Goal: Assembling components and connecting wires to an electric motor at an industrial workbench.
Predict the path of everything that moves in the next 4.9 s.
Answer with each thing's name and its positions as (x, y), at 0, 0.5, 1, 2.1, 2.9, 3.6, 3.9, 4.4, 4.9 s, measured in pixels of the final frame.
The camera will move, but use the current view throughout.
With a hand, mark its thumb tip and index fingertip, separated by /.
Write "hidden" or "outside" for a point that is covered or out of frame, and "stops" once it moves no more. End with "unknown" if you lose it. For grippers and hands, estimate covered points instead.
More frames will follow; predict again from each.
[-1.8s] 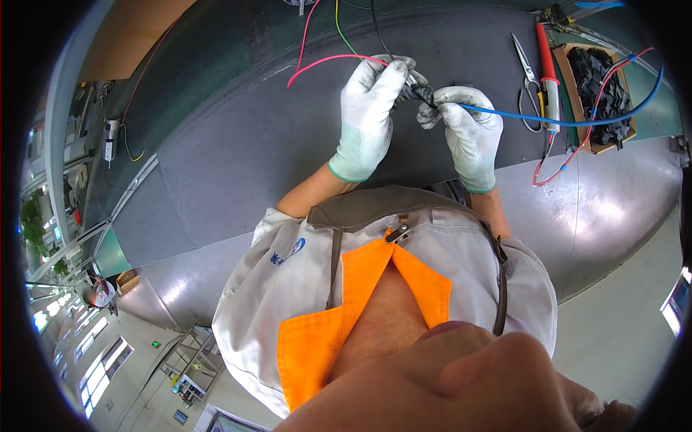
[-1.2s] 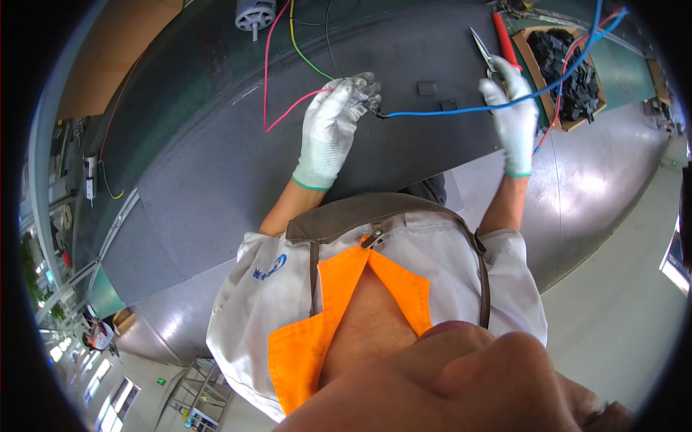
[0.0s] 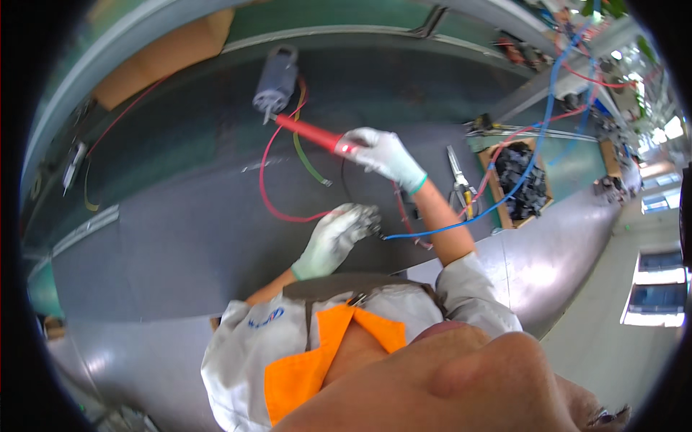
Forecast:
red and white test probe: (337, 144) (471, 181) stops
blue test lead with black clip: (454, 227) (452, 224) (437, 238) (482, 130) stops
red and black motor wires: (265, 197) (259, 183) (240, 188) (169, 152) stops
left hand: (354, 210)/(368, 207) (355, 206)/(365, 207) (315, 198)/(322, 193) (272, 162)/(259, 152) (358, 201)/(362, 188) (415, 152)/(419, 145) (411, 153)/(414, 145) (405, 149)/(409, 140) (402, 151)/(408, 144)
right hand: (350, 152)/(350, 138) (471, 197)/(479, 183) (385, 252)/(370, 254) (422, 144)/(415, 133) (407, 146)/(410, 135) (414, 149)/(412, 135) (412, 151)/(410, 137) (409, 148)/(407, 135) (402, 151)/(401, 139)

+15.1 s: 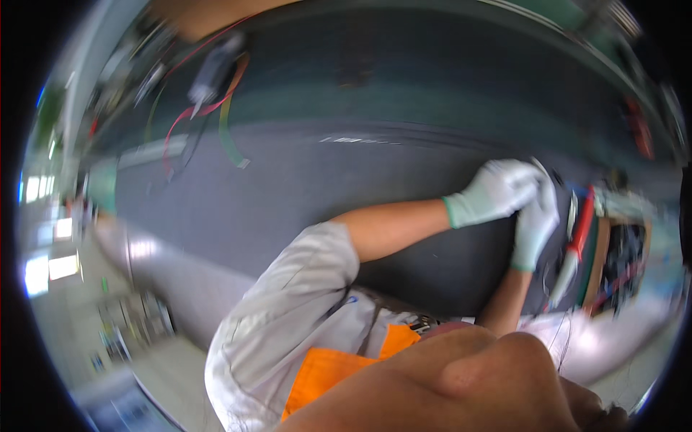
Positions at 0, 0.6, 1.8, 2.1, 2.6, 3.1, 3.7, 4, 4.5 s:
left hand: (532, 186)/(539, 177) (524, 184)/(530, 178) (519, 174)/(529, 169) (520, 175)/(530, 168) (521, 173)/(532, 163) (521, 174)/(532, 165) (520, 174)/(531, 164) (524, 178)/(533, 168) (522, 180)/(532, 169)
right hand: (532, 191)/(533, 166) (526, 180)/(529, 165) (522, 177)/(524, 158) (523, 176)/(525, 159) (520, 174)/(519, 164) (523, 176)/(522, 169) (522, 177)/(519, 174) (523, 179)/(529, 163) (523, 178)/(525, 162)

